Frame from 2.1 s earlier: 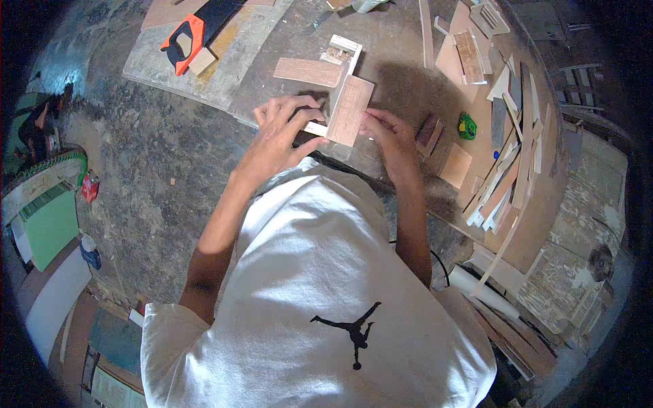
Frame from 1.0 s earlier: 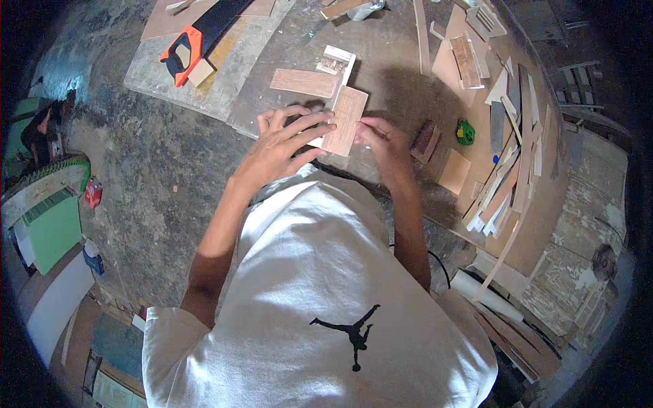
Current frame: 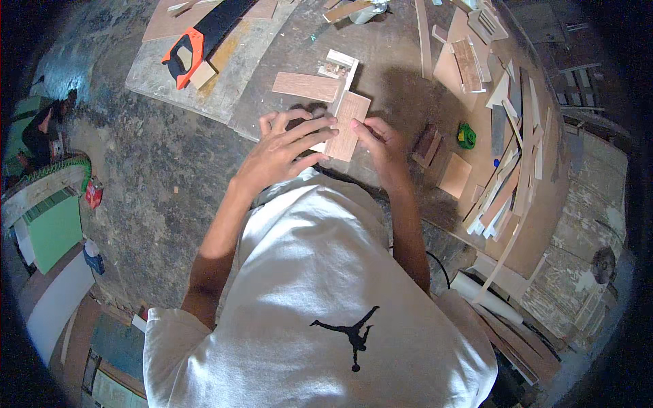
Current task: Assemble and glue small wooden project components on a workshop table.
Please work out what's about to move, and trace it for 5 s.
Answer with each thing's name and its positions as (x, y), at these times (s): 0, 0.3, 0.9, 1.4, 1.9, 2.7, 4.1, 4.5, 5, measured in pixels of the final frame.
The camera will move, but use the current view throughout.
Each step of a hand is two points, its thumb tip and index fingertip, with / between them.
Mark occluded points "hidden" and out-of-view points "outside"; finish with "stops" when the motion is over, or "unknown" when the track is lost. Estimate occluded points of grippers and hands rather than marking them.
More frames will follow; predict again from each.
right hand: (355, 124)/(354, 130) (355, 123)/(353, 131) (343, 93)/(355, 89) (347, 95)/(351, 92) stops

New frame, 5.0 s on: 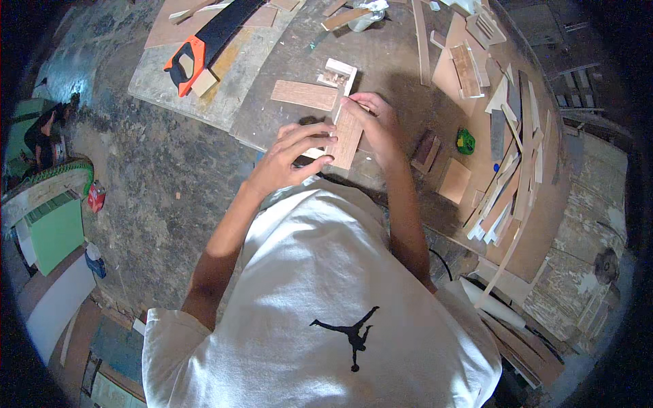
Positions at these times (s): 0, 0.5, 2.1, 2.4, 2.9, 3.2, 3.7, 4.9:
wooden frame assembly with white edges: (335, 106) (337, 107) (345, 119) stops
left hand: (327, 163)/(332, 143) (327, 163)/(334, 143) (271, 127)/(272, 119) (271, 129)/(273, 120) (271, 130)/(273, 121) (272, 129)/(274, 120) (262, 116)/(265, 108) (304, 31)/(299, 30)
right hand: (345, 103)/(348, 100) (354, 95)/(351, 101) (344, 85)/(326, 79) (368, 106)/(339, 101) (367, 125)/(341, 118) (372, 111)/(347, 104) (399, 25)/(395, 7) (385, 39)/(366, 33)

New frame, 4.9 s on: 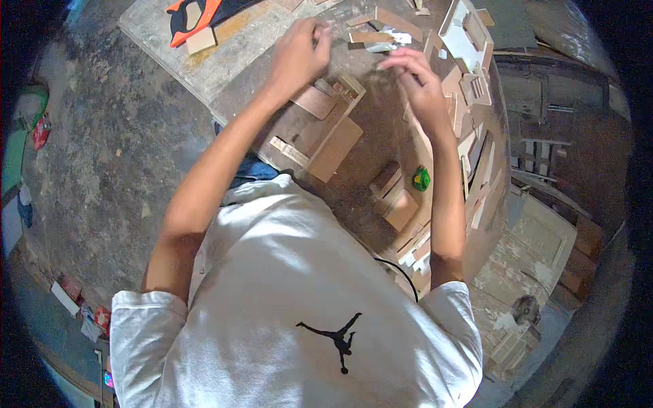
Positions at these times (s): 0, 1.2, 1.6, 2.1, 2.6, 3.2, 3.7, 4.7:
narrow plywood strip: (312, 100) (312, 100) (312, 100) (312, 100) (312, 100) (312, 100) (287, 91) (288, 91)
left hand: (330, 32)/(323, 28) (343, 181)/(353, 142) (339, 180)/(350, 143) (339, 179)/(348, 141) (329, 198)/(339, 159) (330, 197)/(337, 159) (324, 195)/(328, 160) (302, 177)/(307, 141)
right hand: (402, 73)/(389, 61) (358, 118)/(340, 108) (359, 123)/(340, 110) (364, 116)/(344, 106) (353, 134)/(331, 126) (349, 145)/(331, 132) (364, 120)/(342, 100) (309, 161)/(366, 110)

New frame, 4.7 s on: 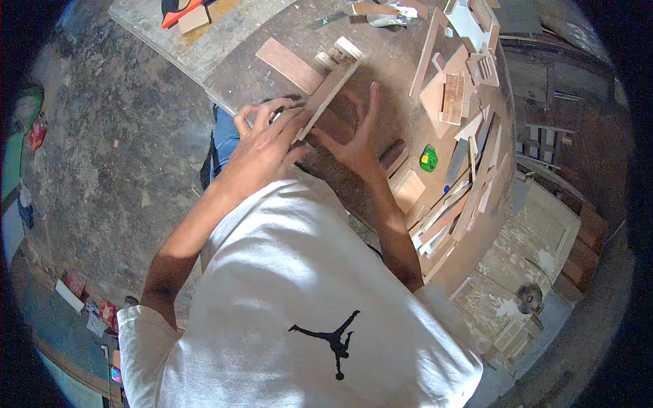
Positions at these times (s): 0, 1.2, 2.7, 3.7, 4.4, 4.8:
wide rectangular plywood panel: hidden (383, 133) (337, 123) stops
left hand: (304, 154)/(309, 115) (295, 146)/(306, 110) (298, 145)/(306, 117) (298, 147)/(309, 120) (295, 149)/(310, 118) (315, 142)/(337, 113)
right hand: (312, 138)/(372, 84) (411, 164)/(398, 98) (328, 159)/(366, 88) (321, 159)/(368, 88) stops

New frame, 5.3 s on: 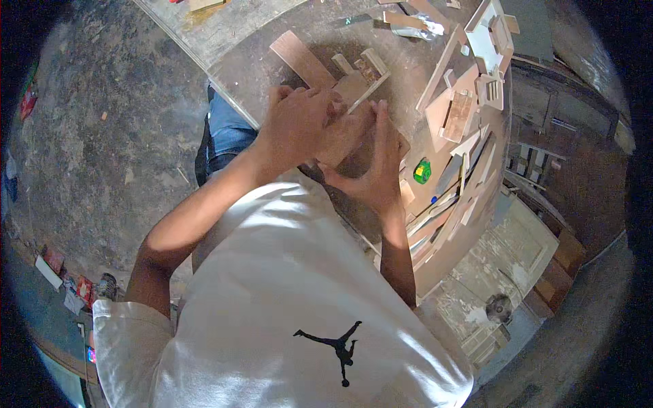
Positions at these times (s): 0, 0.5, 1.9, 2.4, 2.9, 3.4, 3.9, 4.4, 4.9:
wide rectangular plywood panel: (346, 136) (342, 141) (335, 149) (334, 147) (337, 147) (340, 140) (342, 135) (334, 129) (333, 127)
left hand: (347, 117)/(336, 108) (358, 119)/(342, 108) (357, 120)/(344, 109) (351, 119)/(345, 102) (355, 120)/(351, 106) (354, 122)/(344, 108) (351, 120)/(342, 104) (346, 116)/(334, 98) (344, 111)/(332, 95)
right hand: (324, 170)/(386, 105) (325, 170)/(381, 108) (344, 139)/(354, 100) (347, 135)/(355, 96) (350, 134)/(357, 106) (326, 180)/(380, 109) (364, 150)/(404, 121) (330, 142)/(358, 116) (331, 138)/(369, 108)

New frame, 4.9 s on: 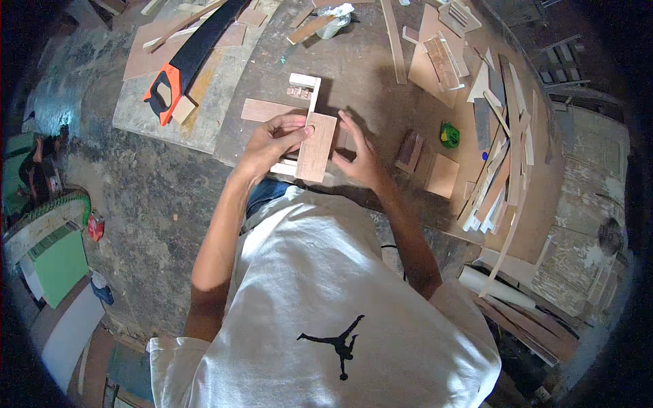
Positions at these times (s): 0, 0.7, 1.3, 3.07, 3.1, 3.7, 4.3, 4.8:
left hand: (311, 131)/(304, 123) (315, 132)/(305, 122) (315, 134)/(307, 124) (303, 122)/(311, 120) (303, 122)/(311, 120) (299, 121)/(306, 120) stops
right hand: (333, 155)/(344, 113) (334, 159)/(343, 119) (335, 159)/(343, 118) (339, 161)/(347, 119) (339, 160)/(347, 119) (336, 161)/(343, 119) (344, 156)/(346, 116) (345, 125)/(323, 92)

